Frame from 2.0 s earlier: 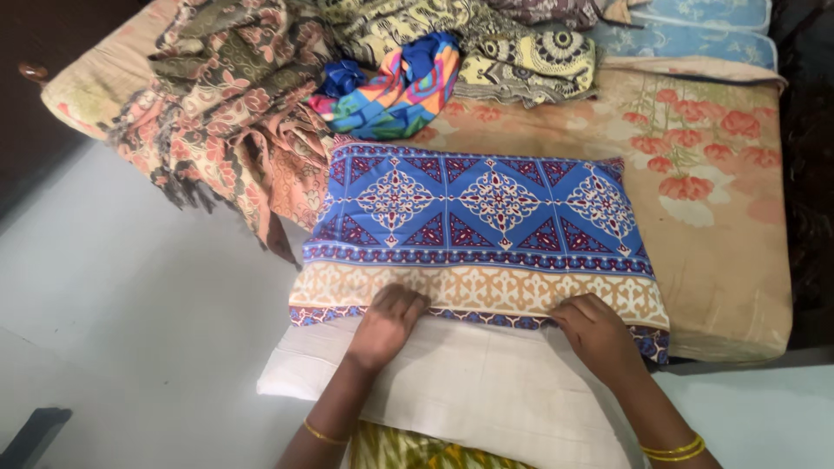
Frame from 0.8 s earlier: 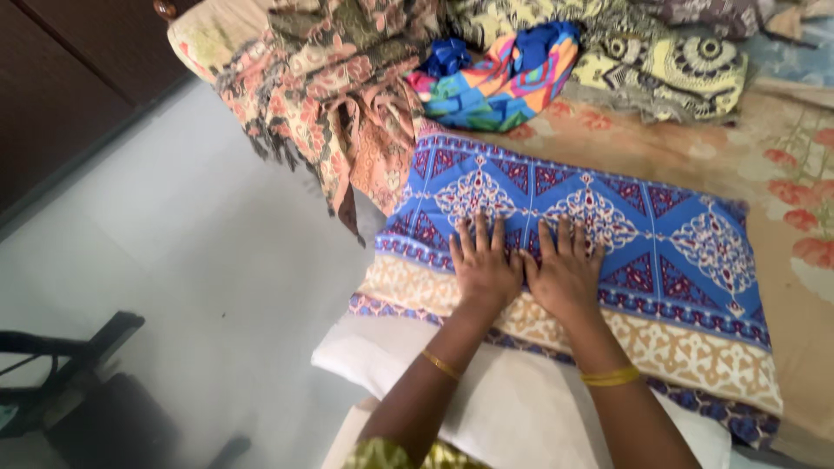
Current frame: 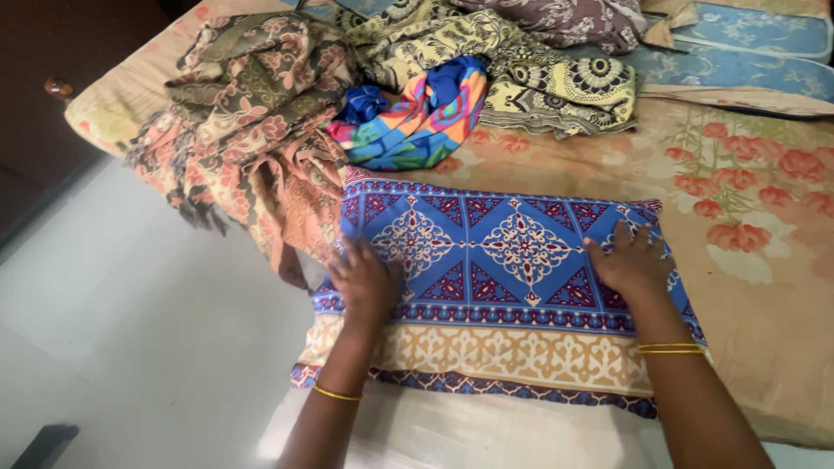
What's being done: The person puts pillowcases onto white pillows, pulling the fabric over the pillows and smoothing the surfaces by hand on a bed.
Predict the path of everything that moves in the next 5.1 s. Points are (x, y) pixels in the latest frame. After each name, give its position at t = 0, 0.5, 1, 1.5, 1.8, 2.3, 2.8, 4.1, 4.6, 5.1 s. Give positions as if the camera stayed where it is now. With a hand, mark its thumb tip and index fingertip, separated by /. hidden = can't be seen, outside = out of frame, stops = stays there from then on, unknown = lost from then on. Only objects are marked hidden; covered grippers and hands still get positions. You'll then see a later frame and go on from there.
pillow in blue patterned pillowcase: (502, 284) (502, 284) (502, 284) (502, 284) (502, 284) (502, 284) (502, 284) (520, 291) (520, 284) (508, 278)
left hand: (404, 258)/(362, 232) (484, 221)/(472, 189) (436, 177)/(408, 167) (416, 199)/(393, 177) (411, 237)/(387, 211) (417, 309)/(392, 271) (530, 335)/(524, 301) (365, 317)/(312, 300) (310, 320)/(302, 331) (321, 314)/(319, 317)
right hand: (583, 239)/(620, 216) (513, 230)/(530, 194) (624, 194)/(647, 194) (625, 215)/(654, 199) (633, 264)/(661, 242) (667, 335)/(700, 305) (533, 324)/(538, 287) (566, 353)/(580, 299) (557, 341)/(568, 301) (651, 318)/(686, 292)

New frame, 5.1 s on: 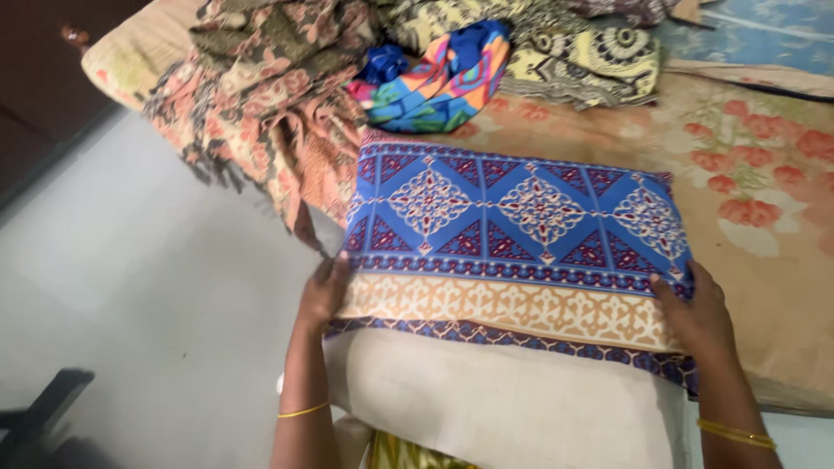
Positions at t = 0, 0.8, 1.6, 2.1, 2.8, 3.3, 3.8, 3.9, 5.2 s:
pillow in blue patterned pillowcase: (519, 245) (572, 237) (563, 280) (555, 276) (550, 264) (554, 264) (551, 263) (551, 271) (564, 269)
left hand: (341, 257)/(338, 263) (368, 183)/(369, 160) (448, 221)/(416, 197) (445, 163)/(427, 160) (427, 208)/(406, 223) (389, 236)/(385, 245) (416, 346)/(414, 323) (399, 353)/(396, 343) (446, 297)/(407, 260)
right hand: (655, 280)/(690, 259) (771, 238)/(759, 231) (733, 286)/(734, 280) (723, 281)/(732, 274) (709, 282)/(715, 256) (704, 294)/(719, 270) (746, 307)/(738, 316) (742, 313)/(734, 324) (563, 298)/(585, 256)

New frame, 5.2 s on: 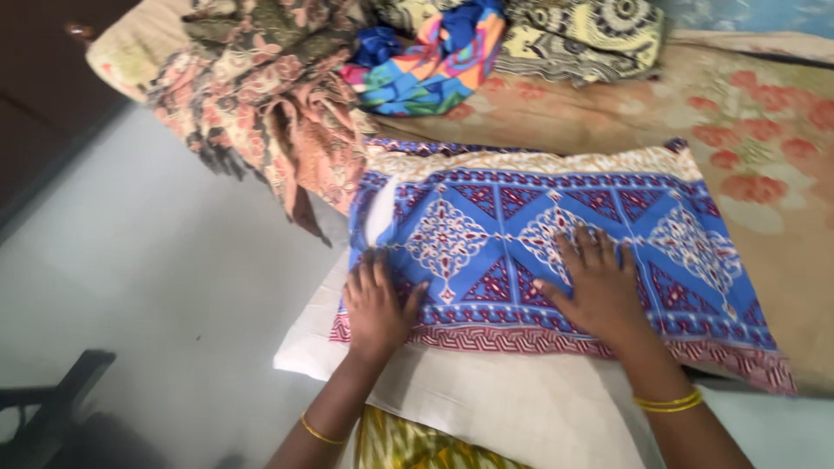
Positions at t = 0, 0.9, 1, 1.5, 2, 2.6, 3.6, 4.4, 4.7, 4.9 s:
left hand: (424, 285)/(381, 251) (394, 145)/(386, 141) (383, 147)/(373, 135) (391, 198)/(365, 208) (373, 271)/(366, 284) (361, 283)/(355, 289) (375, 154)/(366, 149) (505, 205)/(482, 162) (455, 227)/(408, 189) (418, 244)/(367, 218)
right hand: (541, 280)/(562, 234) (490, 276)/(501, 221) (488, 275)/(499, 220) (488, 275)/(499, 222) (493, 274)/(502, 221) (494, 274)/(502, 217) (455, 255)/(468, 207) (566, 196)/(598, 163) (560, 216)/(600, 173) (539, 238)/(573, 187)

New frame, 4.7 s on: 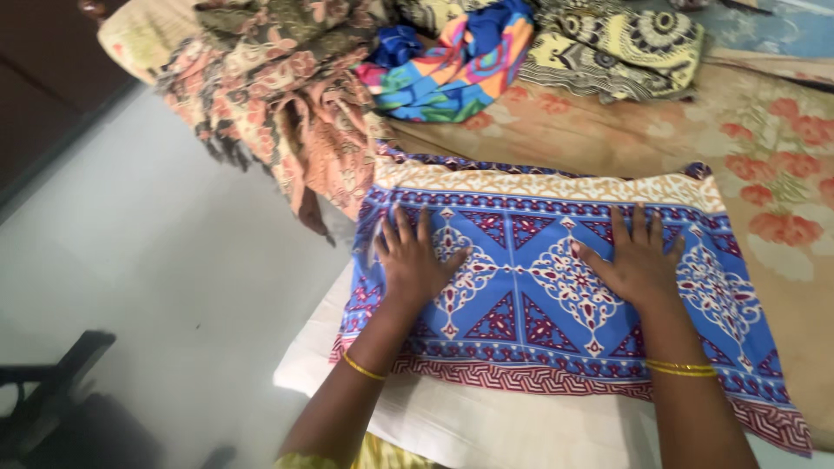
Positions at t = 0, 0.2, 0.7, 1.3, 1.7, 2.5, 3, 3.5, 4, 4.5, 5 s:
pillow in blue patterned pillowcase: (554, 276) (554, 276) (562, 279) (559, 276) (562, 284) (555, 267) (554, 268) (557, 264) (571, 266) (548, 276) (541, 264)
left hand: (464, 253)/(419, 209) (425, 268)/(375, 238) (374, 321)/(367, 291) (415, 186)/(394, 189) (395, 173)/(386, 174) (376, 239)/(369, 229) (366, 233)/(365, 193) (374, 235)/(360, 189) (383, 257)/(385, 247) (365, 336)/(362, 328) (366, 341)/(380, 331)
right hand: (575, 249)/(621, 207) (551, 271)/(591, 220) (473, 298)/(501, 234) (433, 292)/(447, 238) (436, 297)/(444, 242) (442, 289)/(444, 242) (437, 280)/(432, 238) (403, 208)/(398, 201) (424, 179)/(428, 169) (409, 208)/(401, 178) (398, 336)/(381, 292)

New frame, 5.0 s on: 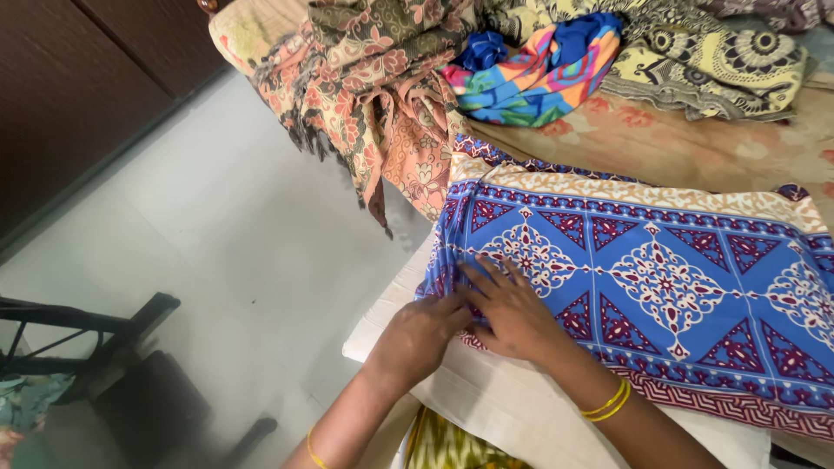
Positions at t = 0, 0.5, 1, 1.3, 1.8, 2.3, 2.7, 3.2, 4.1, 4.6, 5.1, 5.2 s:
pillow in blue patterned pillowcase: (639, 280) (642, 279) (643, 283) (638, 283) (641, 285) (625, 287) (696, 152) (593, 275) stops
left hand: (451, 329)/(465, 321) (468, 328)/(483, 314) (483, 353)/(500, 340) (503, 367)/(496, 359) (512, 262)/(488, 219) (448, 223)/(433, 219) (441, 179)/(424, 130) (418, 245)/(427, 230) (529, 230)/(509, 186) (491, 216)/(455, 174) (573, 195)/(558, 162) (549, 177)/(527, 148)
right hand: (473, 331)/(461, 286) (456, 267)/(445, 248) (510, 165)/(508, 178) (505, 171)/(512, 174) (531, 197)/(558, 176) (777, 253)/(823, 277) outside (806, 341)/(797, 318) (662, 256)/(697, 229) (729, 269)/(772, 241) (643, 215)/(673, 188) (679, 212)/(713, 191)

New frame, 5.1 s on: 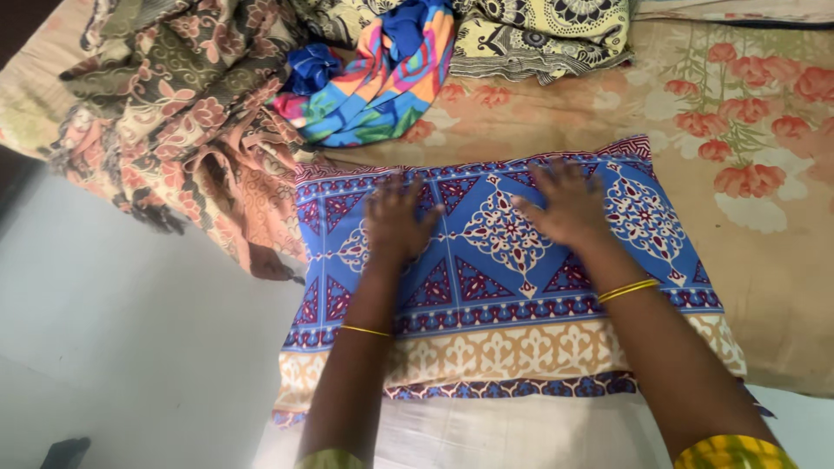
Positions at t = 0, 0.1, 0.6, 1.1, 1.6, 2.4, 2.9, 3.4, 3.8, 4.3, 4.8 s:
left hand: (441, 207)/(416, 175) (411, 196)/(380, 170) (384, 195)/(355, 175) (435, 272)/(395, 234) (483, 378)/(480, 315) (504, 313)/(490, 270) (502, 323)/(492, 285) (420, 257)/(422, 239) (493, 271)/(490, 232) (421, 218)/(388, 185) (383, 202)/(345, 185)
right hand: (515, 202)/(535, 162) (548, 186)/(573, 151) (578, 173)/(604, 150) (576, 243)/(606, 199) (521, 377)/(514, 319) (511, 297)/(535, 252) (517, 302)/(536, 254) (591, 250)/(591, 221) (501, 271)/(507, 228) (553, 197)/(584, 161) (594, 174)/(630, 152)

